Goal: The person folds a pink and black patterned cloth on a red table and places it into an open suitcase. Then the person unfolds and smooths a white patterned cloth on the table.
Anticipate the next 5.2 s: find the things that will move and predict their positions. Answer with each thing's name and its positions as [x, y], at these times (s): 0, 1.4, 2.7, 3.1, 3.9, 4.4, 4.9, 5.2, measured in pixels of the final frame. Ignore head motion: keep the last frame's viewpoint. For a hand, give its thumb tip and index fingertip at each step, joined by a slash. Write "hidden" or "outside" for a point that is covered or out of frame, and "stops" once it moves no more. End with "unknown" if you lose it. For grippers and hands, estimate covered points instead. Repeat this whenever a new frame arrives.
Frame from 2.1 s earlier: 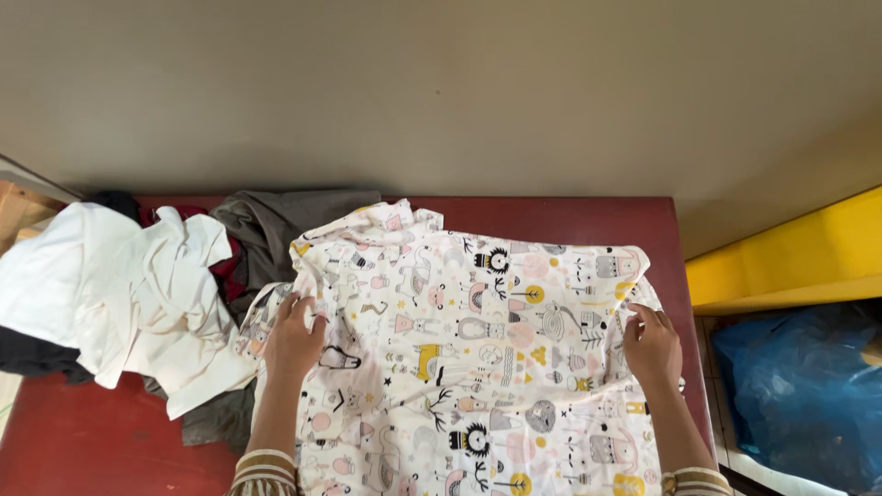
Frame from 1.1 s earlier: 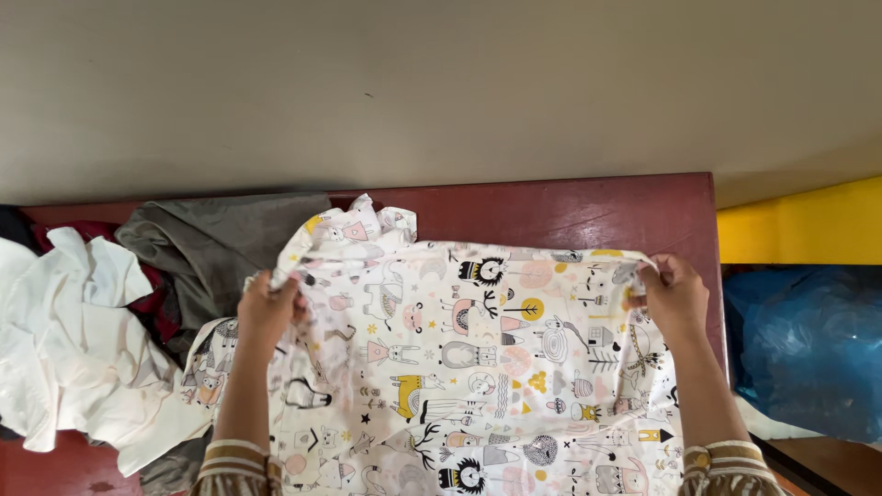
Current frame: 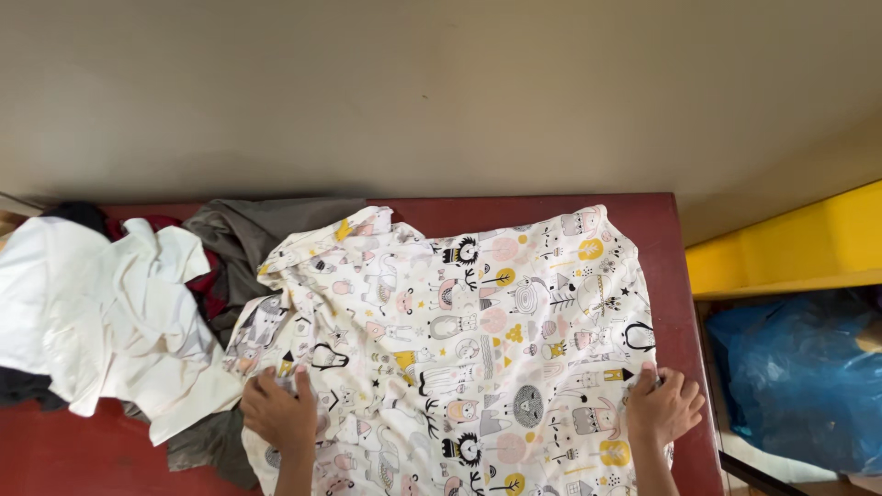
white animal-print shirt: [458, 369] [466, 392] [460, 391] [476, 395] [466, 381] stops
left hand: [299, 371]/[268, 371] outside/[459, 471] [414, 416]/[375, 372] [484, 468]/[482, 423] [431, 413]/[381, 333] [411, 365]/[383, 328] [446, 405]/[442, 391] [448, 413]/[423, 382]
right hand: [651, 364]/[668, 377] [499, 480]/[505, 438] [631, 421]/[668, 401] [454, 431]/[454, 394] [595, 391]/[629, 370] [464, 483]/[458, 442] outside/[466, 463] [481, 486]/[480, 446]

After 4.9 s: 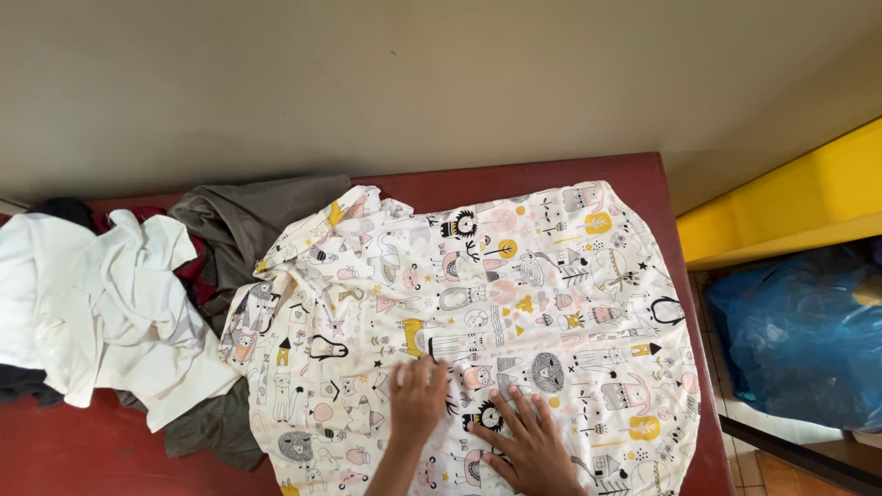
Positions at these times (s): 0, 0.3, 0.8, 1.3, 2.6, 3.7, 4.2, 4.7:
left hand: [448, 371]/[443, 357] [451, 377]/[424, 348] [470, 389]/[422, 328] [448, 380]/[416, 341] [450, 438]/[438, 401] [343, 406]/[315, 383] [492, 407]/[490, 371] [364, 379]/[337, 354]
right hand: [481, 456]/[471, 421] [487, 443]/[484, 405] [488, 382]/[489, 346] [614, 372]/[640, 347] [522, 441]/[531, 403] [623, 407]/[649, 376] [485, 403]/[491, 363] [631, 371]/[664, 349]

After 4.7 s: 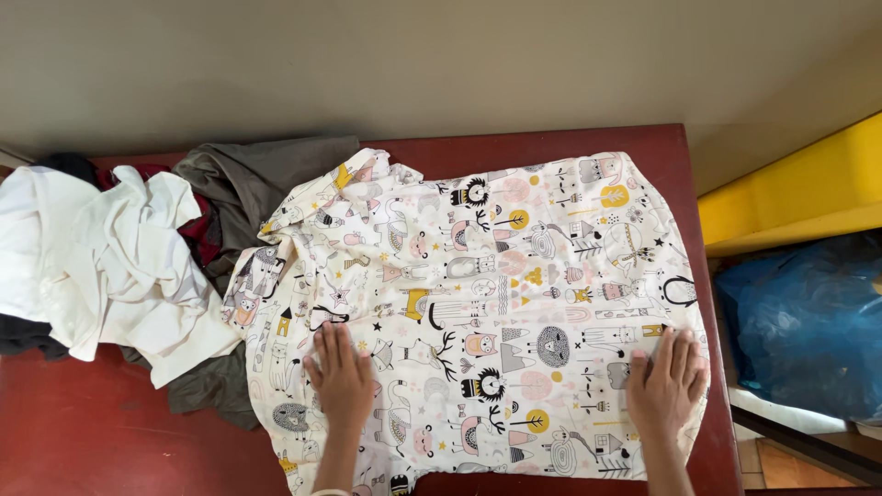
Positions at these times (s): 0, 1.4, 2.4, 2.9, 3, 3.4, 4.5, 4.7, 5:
left hand: [364, 350]/[337, 324] [436, 370]/[430, 338] [346, 398]/[320, 370] [479, 416]/[473, 376] [454, 409]/[450, 375] [337, 386]/[312, 358] [427, 360]/[413, 324] [468, 371]/[463, 334] [391, 349]/[374, 315]
right hand: [638, 349]/[673, 328] [533, 378]/[548, 341] [617, 393]/[647, 364] [473, 422]/[482, 383] [504, 411]/[512, 375] [635, 383]/[671, 361] [532, 365]/[541, 348] [470, 379]/[469, 344] [569, 331]/[586, 297]

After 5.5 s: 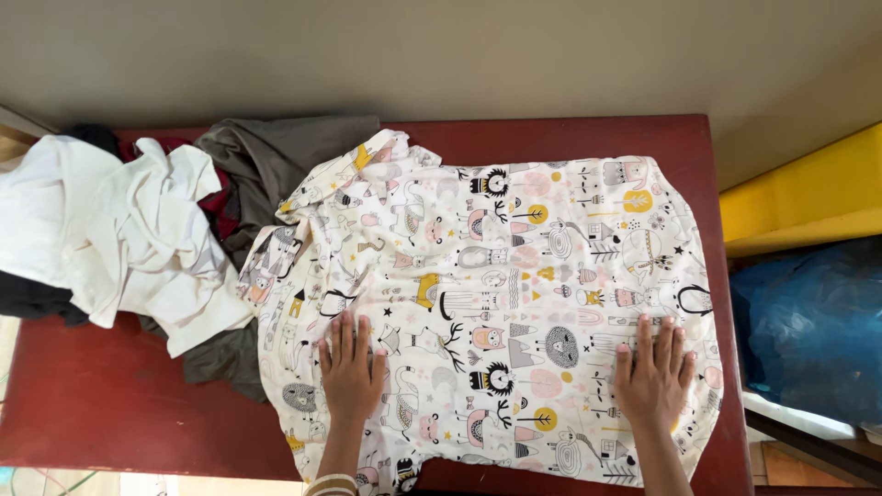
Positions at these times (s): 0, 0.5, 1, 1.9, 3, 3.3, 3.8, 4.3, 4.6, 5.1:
white animal-print shirt: [482, 303] [479, 311] [475, 320] [481, 302] [485, 293] [481, 288] [485, 311] [477, 315] stops
left hand: [380, 352]/[361, 318] [378, 376]/[358, 343] [425, 352]/[419, 317] [443, 259]/[416, 211] [443, 222]/[411, 181] [440, 219]/[411, 180] [502, 286]/[493, 251] [386, 278]/[369, 246] [481, 326]/[468, 294] [381, 309]/[365, 280]
right hand: [623, 345]/[647, 315] [634, 366]/[652, 335] [530, 349]/[534, 318] [524, 251]/[532, 221] [461, 265]/[466, 234] [618, 232]/[640, 206] [503, 289]/[510, 260] [631, 291]/[654, 268] [508, 330]/[520, 298] [629, 305]/[660, 280]

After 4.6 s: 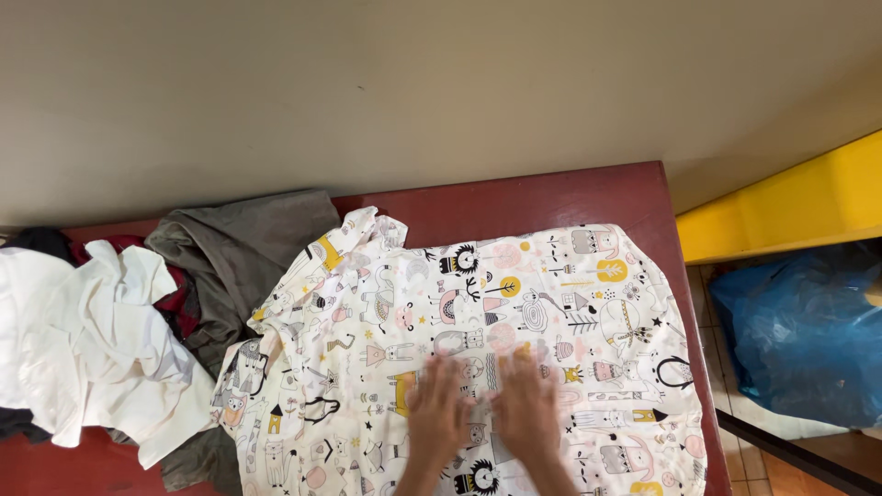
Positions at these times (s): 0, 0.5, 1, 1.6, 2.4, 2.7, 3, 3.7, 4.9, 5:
left hand: [468, 395]/[452, 361] [363, 384]/[345, 354] [450, 380]/[435, 344] [427, 372]/[410, 337] stops
right hand: [497, 394]/[506, 358] [618, 361]/[647, 332] [525, 366]/[540, 332] [653, 341]/[677, 336] [641, 365]/[663, 327] [663, 349]/[670, 344] [657, 357]/[659, 337] [665, 371]/[674, 372] [666, 311]/[673, 294] [694, 310]/[706, 289]

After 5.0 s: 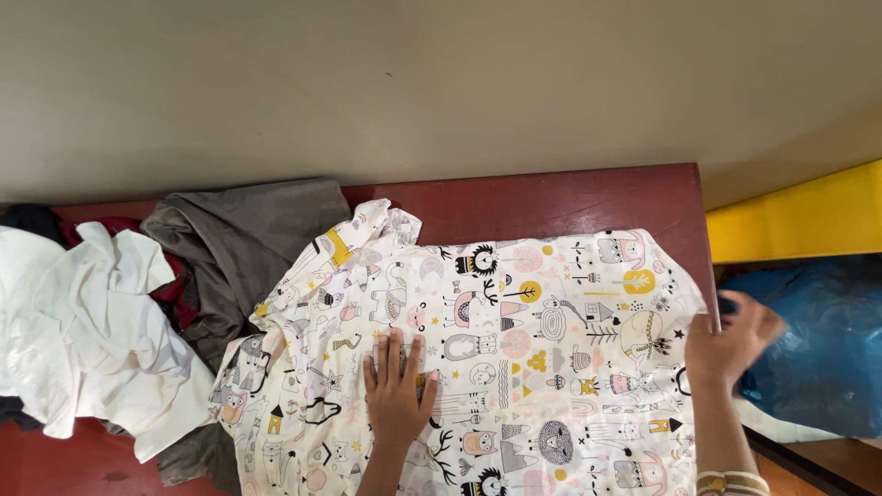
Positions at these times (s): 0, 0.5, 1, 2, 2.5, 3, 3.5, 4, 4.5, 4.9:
left hand: [433, 373]/[416, 337] [430, 369]/[413, 332] [441, 380]/[424, 344] [459, 470]/[450, 430] [369, 463]/[344, 432] [431, 475]/[420, 438] [365, 457]/[326, 436] [345, 446]/[324, 415] [328, 380]/[305, 346] [344, 364]/[290, 328]
right hand: [709, 322]/[724, 301] [496, 386]/[499, 351] [592, 388]/[620, 365] [524, 471]/[540, 430] [652, 455]/[700, 438] [533, 485]/[555, 443] [596, 468]/[630, 438] [613, 450]/[640, 414] [640, 453]/[675, 426] [651, 429]/[694, 413]

